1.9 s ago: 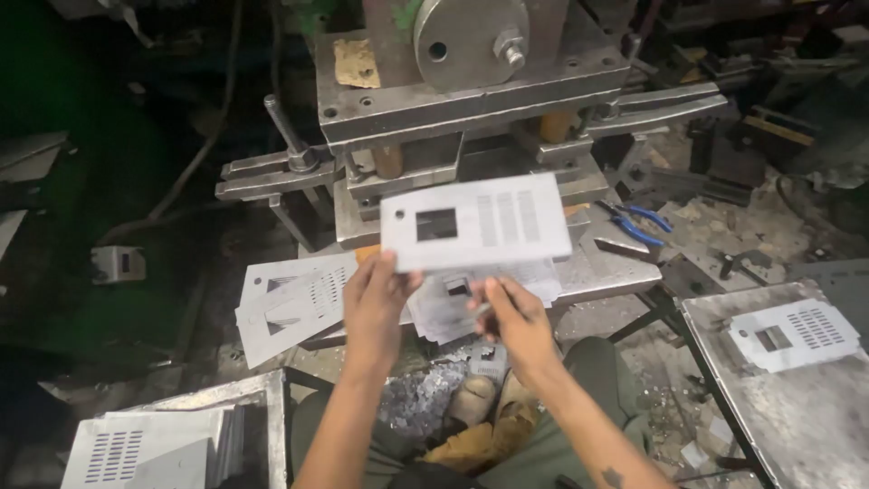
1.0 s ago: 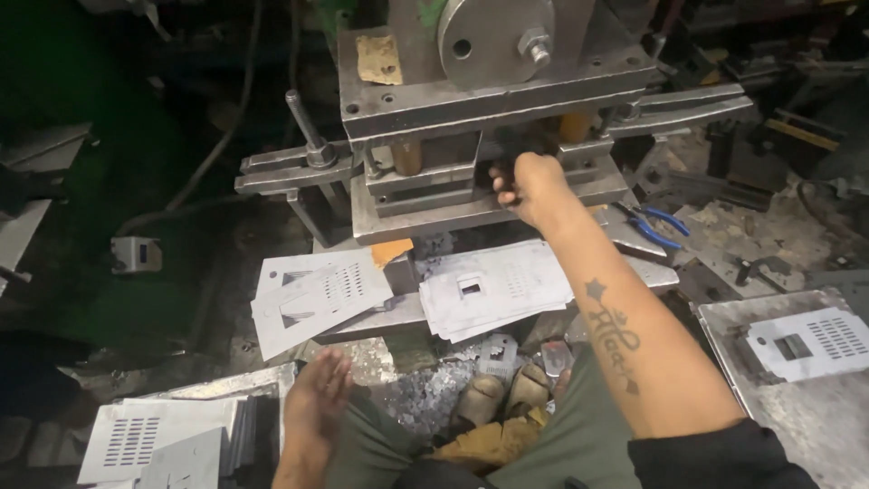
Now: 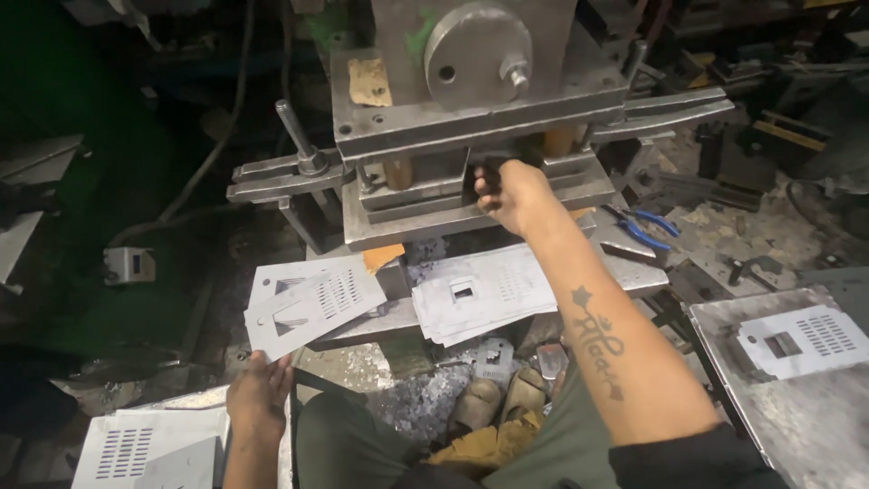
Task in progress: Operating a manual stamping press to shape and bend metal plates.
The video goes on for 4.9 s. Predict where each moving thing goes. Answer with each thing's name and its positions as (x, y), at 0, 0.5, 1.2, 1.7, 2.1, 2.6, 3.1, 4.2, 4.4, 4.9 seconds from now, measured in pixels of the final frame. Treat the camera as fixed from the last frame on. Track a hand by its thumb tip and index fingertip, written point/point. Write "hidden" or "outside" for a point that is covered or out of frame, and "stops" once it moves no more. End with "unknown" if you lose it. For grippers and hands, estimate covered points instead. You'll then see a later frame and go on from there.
slotted metal plate: (494, 163) (487, 289) (487, 289) (487, 289) (487, 289) (487, 289) (487, 289) hidden hidden hidden
slotted metal plate: (315, 307) (290, 314) (505, 160) (494, 154) (500, 153) (493, 162) (500, 210) (487, 285) stops
slotted metal plate: hidden hidden (313, 291) (313, 291) (313, 291) (317, 296) (258, 334) (497, 147) (493, 148) (510, 160)
left hand: (254, 356)/(265, 357) (218, 367)/(232, 360) (397, 240)/(417, 234) (343, 331)/(353, 318) (238, 307)/(234, 301) (261, 342)/(258, 346) (194, 396)/(214, 394) (374, 282)/(391, 271) (335, 314)/(353, 299) (256, 344)/(262, 329)
right hand: (498, 177)/(482, 165) (531, 313)/(515, 331) (505, 205)/(484, 208) (499, 178)/(478, 169) (500, 179)/(489, 170) (504, 178)/(491, 167) (533, 233)/(531, 235) (484, 171)/(476, 180) (499, 167)/(484, 171) (497, 180)/(491, 174)

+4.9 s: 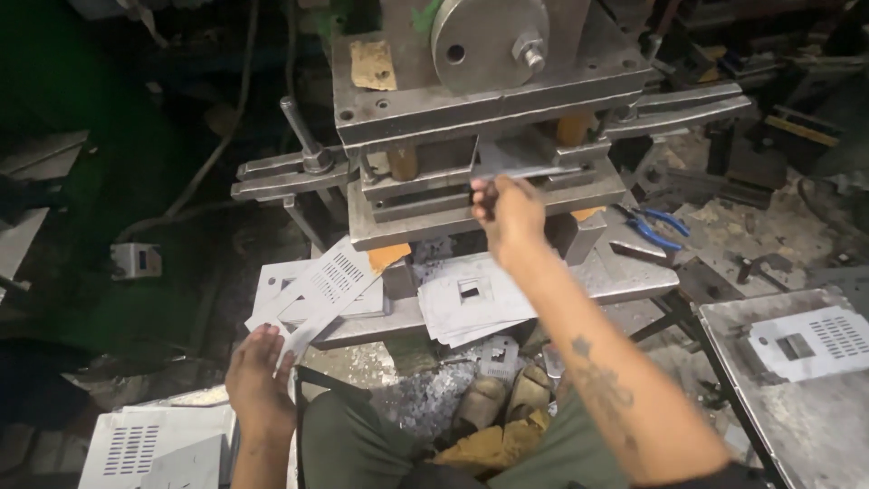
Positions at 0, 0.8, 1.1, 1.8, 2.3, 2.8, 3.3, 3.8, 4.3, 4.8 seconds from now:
slotted metal plate: (516, 160) (501, 154) (501, 160) (495, 284) (495, 284) (495, 284) (495, 284) (495, 284) (495, 284) hidden
slotted metal plate: (316, 299) (316, 299) (315, 295) (384, 272) (509, 155) (500, 149) (504, 150) (498, 160) (501, 221) (495, 293)
slotted metal plate: hidden hidden hidden hidden (318, 287) (318, 287) (318, 287) (317, 297) (296, 312) (500, 223)
left hand: (259, 340)/(265, 326) (270, 350)/(284, 347) (274, 352)/(285, 352) (306, 327)/(316, 317) (405, 233)/(424, 225) (327, 307)/(338, 294) (224, 305)/(225, 314) (258, 347)/(268, 352) (226, 374)/(239, 371) (405, 261)/(409, 262)
right hand: (502, 180)/(496, 174) (505, 180)/(490, 170) (508, 174)/(492, 163) (521, 323)/(506, 339) (504, 191)/(487, 191) (510, 175)/(493, 163) (507, 180)/(493, 171) (509, 175)/(495, 165) (536, 254)/(515, 251) (511, 288)/(499, 282)

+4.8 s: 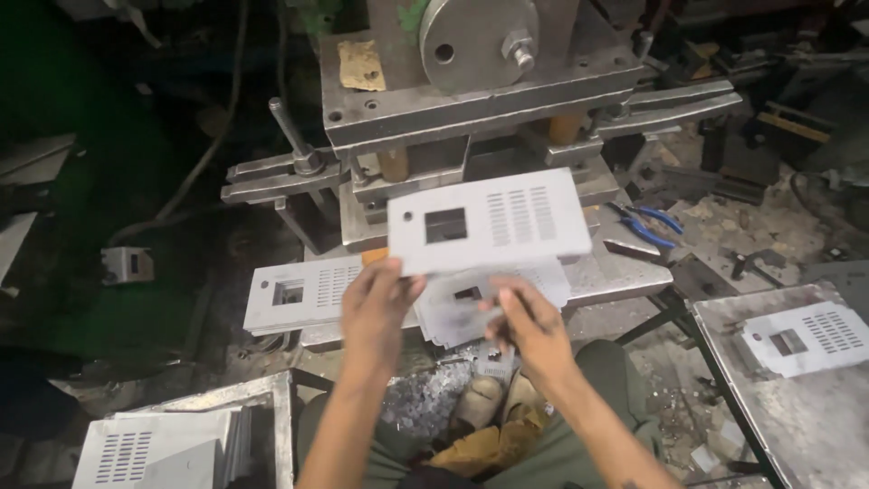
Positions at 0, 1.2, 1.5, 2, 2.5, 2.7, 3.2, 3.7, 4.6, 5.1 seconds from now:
slotted metal plate: (487, 223) (497, 151) (496, 151) (489, 162) (485, 288) stops
slotted metal plate: (307, 292) (307, 292) (316, 291) (309, 319) (310, 318) (433, 276) (505, 159) (489, 146) (497, 152) (495, 152)
slotted metal plate: hidden hidden hidden hidden hidden (309, 288) (309, 288) (309, 288) (309, 288) (301, 309)
left hand: (395, 262)/(400, 263) (210, 298)/(211, 292) (252, 322)/(267, 336) (265, 386)/(276, 384) (239, 386)/(257, 378) (346, 323)/(358, 308) (398, 259)/(412, 246) (342, 362)/(356, 350) (268, 305)/(264, 332) (249, 367)/(268, 372)
right hand: (502, 288)/(490, 281) (493, 179)/(482, 170) (489, 172)/(478, 171) (494, 177)/(479, 164) (527, 325)/(513, 347) (502, 333)/(488, 345) (494, 195)/(474, 199) (497, 176)/(480, 164) (486, 167)/(482, 175) (492, 171)/(482, 168)

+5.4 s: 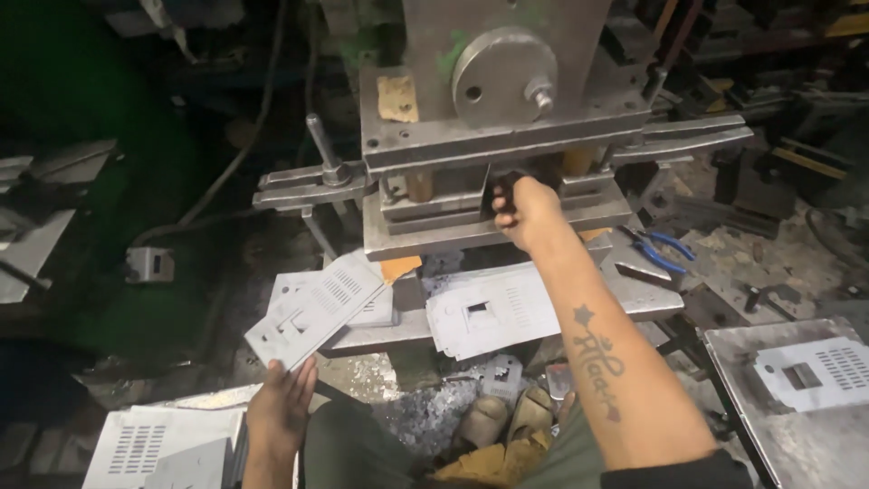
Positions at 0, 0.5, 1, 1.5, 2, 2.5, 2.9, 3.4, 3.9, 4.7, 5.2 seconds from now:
slotted metal plate: (509, 177) (502, 302) stops
slotted metal plate: (316, 310) (288, 347) (311, 318) (263, 347) (506, 210) (516, 173) (518, 172) (520, 170) (523, 169) (514, 176) (511, 171)
slotted metal plate: hidden (355, 293) (355, 293) (355, 293) (355, 293) (355, 293) (355, 293) (355, 293) (311, 304) (299, 319) (302, 325)
left hand: (273, 363)/(293, 366) (224, 407)/(238, 410) (252, 369)/(268, 375) (181, 415)/(201, 411) (434, 238)/(450, 242) (378, 357)/(396, 345) (352, 380)/(372, 369) (326, 397)/(339, 389) (282, 372)/(303, 372) (271, 392)/(277, 385) (267, 396)/(272, 389)
right hand: (509, 189)/(503, 185) (537, 339)/(525, 358) (512, 371)/(496, 382) (514, 380)/(501, 386) (508, 272)/(494, 261) (506, 192)/(492, 197) (522, 199)/(510, 186) (528, 201)/(517, 184) (530, 197)/(511, 190) (524, 198)/(508, 190) (515, 183)/(506, 182)

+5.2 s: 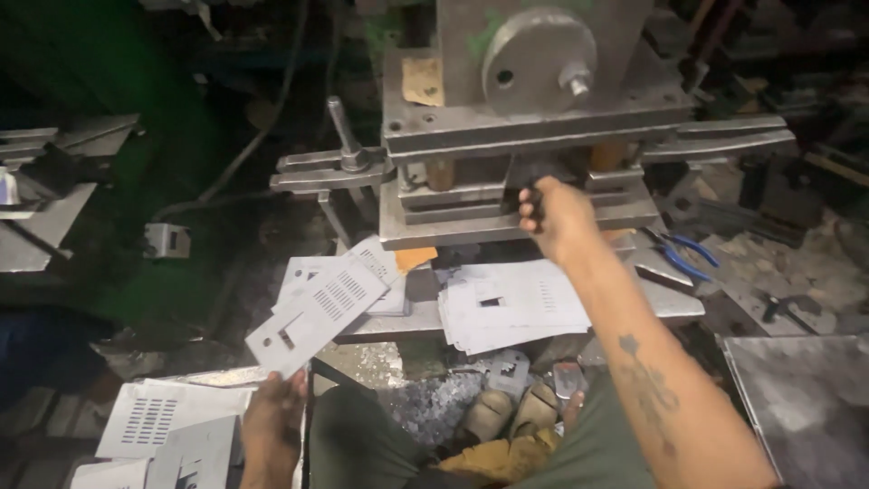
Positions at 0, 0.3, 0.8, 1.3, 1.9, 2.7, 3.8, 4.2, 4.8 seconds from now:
slotted metal plate: (539, 174) (533, 290) (520, 313) (520, 313) (520, 313) (520, 313) hidden hidden hidden
slotted metal plate: (316, 316) (318, 309) (539, 216) (549, 176) (548, 174) (543, 182) (518, 315) stops
slotted metal plate: (371, 258) (371, 258) (371, 258) (371, 258) (371, 258) (339, 300) (529, 196) (511, 194) (533, 212)
left hand: (275, 380)/(280, 374) (258, 383)/(273, 373) (453, 244)/(460, 245) (366, 368)/(386, 359) (274, 357)/(297, 358) (294, 352)/(304, 351) (449, 244)/(465, 235) (391, 330)/(408, 314) (389, 345)/(403, 335)
right hand: (541, 186)/(531, 185) (565, 324)/(559, 329) (534, 272)/(516, 264) (536, 202)/(511, 199) (542, 202)/(530, 193) (546, 204)/(532, 185) (540, 264)/(517, 267) (531, 201)/(516, 207) (537, 228)/(526, 237)

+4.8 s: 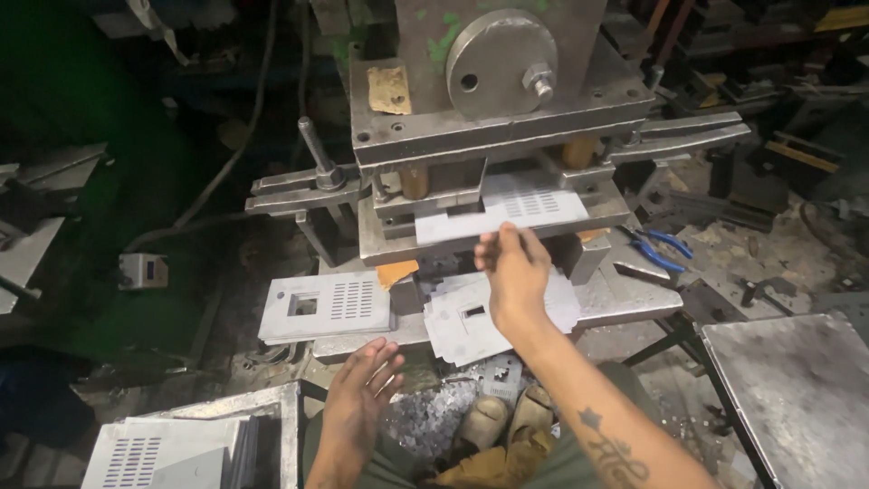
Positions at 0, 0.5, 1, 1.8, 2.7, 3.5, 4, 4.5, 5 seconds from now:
slotted metal plate: (500, 209) (510, 175) (512, 175) (509, 180) (508, 311) stops
slotted metal plate: (324, 304) (324, 304) (324, 304) (325, 323) (405, 306) (512, 175) (516, 174) (510, 179) (507, 279)
slotted metal plate: hidden hidden hidden hidden (322, 326) (322, 326) (322, 326) (331, 325) (300, 342)
left hand: (370, 352)/(385, 342) (360, 371)/(377, 361) (234, 329)/(228, 324) (252, 374)/(265, 375) (309, 354)/(322, 338) (375, 328)/(387, 319) (235, 367)/(245, 362) (271, 374)/(280, 372) (223, 405)/(232, 399)
right hand: (507, 225)/(497, 234) (516, 200)/(505, 188) (511, 206)/(498, 198) (509, 193)/(500, 187) (512, 351)/(497, 361) (511, 199)/(491, 195) (510, 193)/(500, 192) (514, 197)/(499, 185) (539, 306)/(533, 308)

